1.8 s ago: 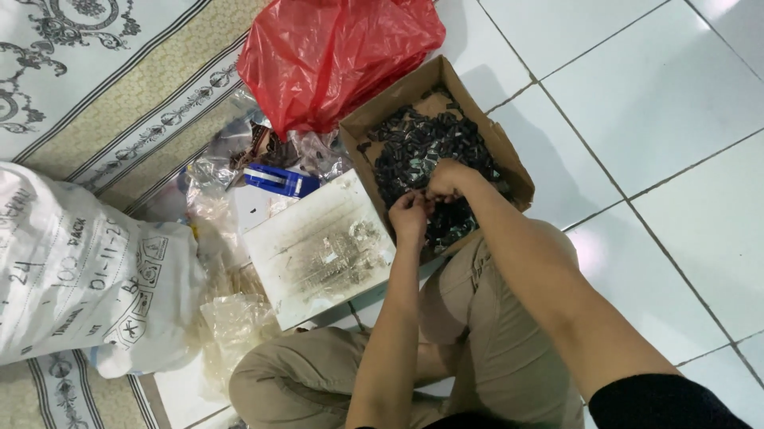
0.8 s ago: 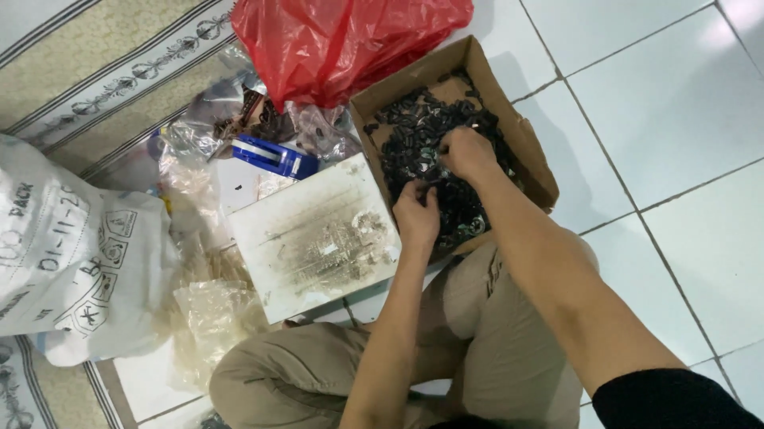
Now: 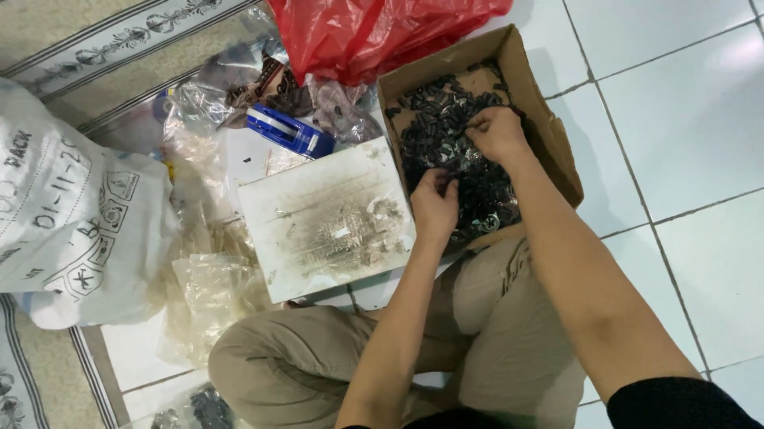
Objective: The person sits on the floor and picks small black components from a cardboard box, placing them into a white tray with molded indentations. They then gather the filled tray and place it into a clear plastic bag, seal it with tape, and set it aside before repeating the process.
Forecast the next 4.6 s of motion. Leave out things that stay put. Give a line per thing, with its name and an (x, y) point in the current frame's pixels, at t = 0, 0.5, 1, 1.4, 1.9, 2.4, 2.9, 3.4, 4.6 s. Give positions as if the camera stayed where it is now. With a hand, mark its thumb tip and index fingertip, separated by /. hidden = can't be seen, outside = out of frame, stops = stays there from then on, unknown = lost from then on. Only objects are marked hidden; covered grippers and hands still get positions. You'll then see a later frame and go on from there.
small black component: hidden (410, 173) (365, 183) (356, 185) (351, 189) (355, 186) (363, 175) (367, 171) (371, 162)
left hand: (453, 179)/(448, 172) (359, 203)/(358, 191) (340, 205)/(344, 195) (340, 197)/(340, 187) (336, 198)/(334, 190) (339, 197)/(338, 187) (347, 209)/(338, 181) (357, 216)/(351, 186) (377, 218)/(375, 199)
right hand: (473, 130)/(471, 123) (412, 183)/(407, 170) (364, 194)/(362, 180) (357, 191)/(355, 179) (354, 198)/(350, 188) (359, 185)/(354, 173) (360, 181)/(353, 177) (365, 182)/(361, 175) (440, 172)/(435, 154)

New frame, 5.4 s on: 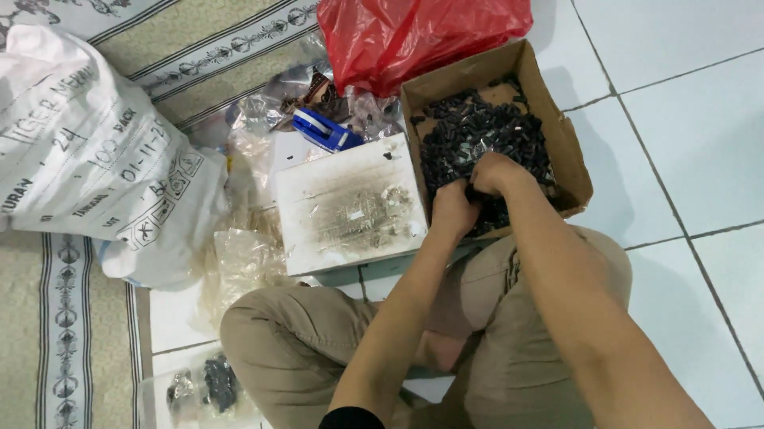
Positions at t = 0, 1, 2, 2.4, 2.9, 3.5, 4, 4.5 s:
small black component: hidden hidden (344, 173) (346, 178) (345, 167) (372, 160) stops
left hand: (471, 200)/(468, 195) (448, 173)/(453, 158) (326, 180)/(330, 171) (335, 183)/(336, 173) (335, 174)/(334, 165) (360, 194)/(353, 166) (365, 197)/(356, 168) (362, 189)/(359, 180)
right hand: (477, 181)/(482, 185) (474, 161)/(472, 153) (339, 171)/(336, 163) (345, 180)/(338, 175) (338, 170)/(335, 160) (374, 161)/(368, 159) (375, 163)/(371, 160) (376, 147)/(372, 135)

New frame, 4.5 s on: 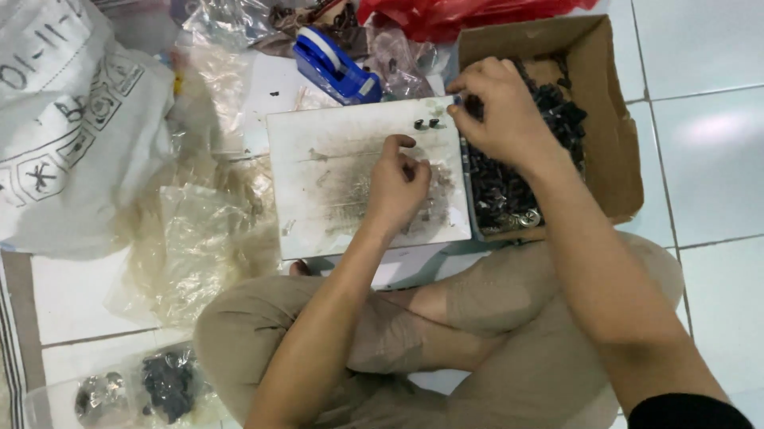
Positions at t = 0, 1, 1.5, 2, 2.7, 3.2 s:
left hand: (422, 161)/(417, 147) (521, 159)/(522, 157) (538, 156)/(543, 138) (542, 142)/(543, 120) (409, 162)/(413, 147) (418, 146)/(421, 134)
right hand: (451, 108)/(449, 90) (532, 153)/(529, 150) (535, 143)/(536, 140) (545, 130)/(542, 128) (444, 153)/(438, 128) (437, 137)/(436, 124)

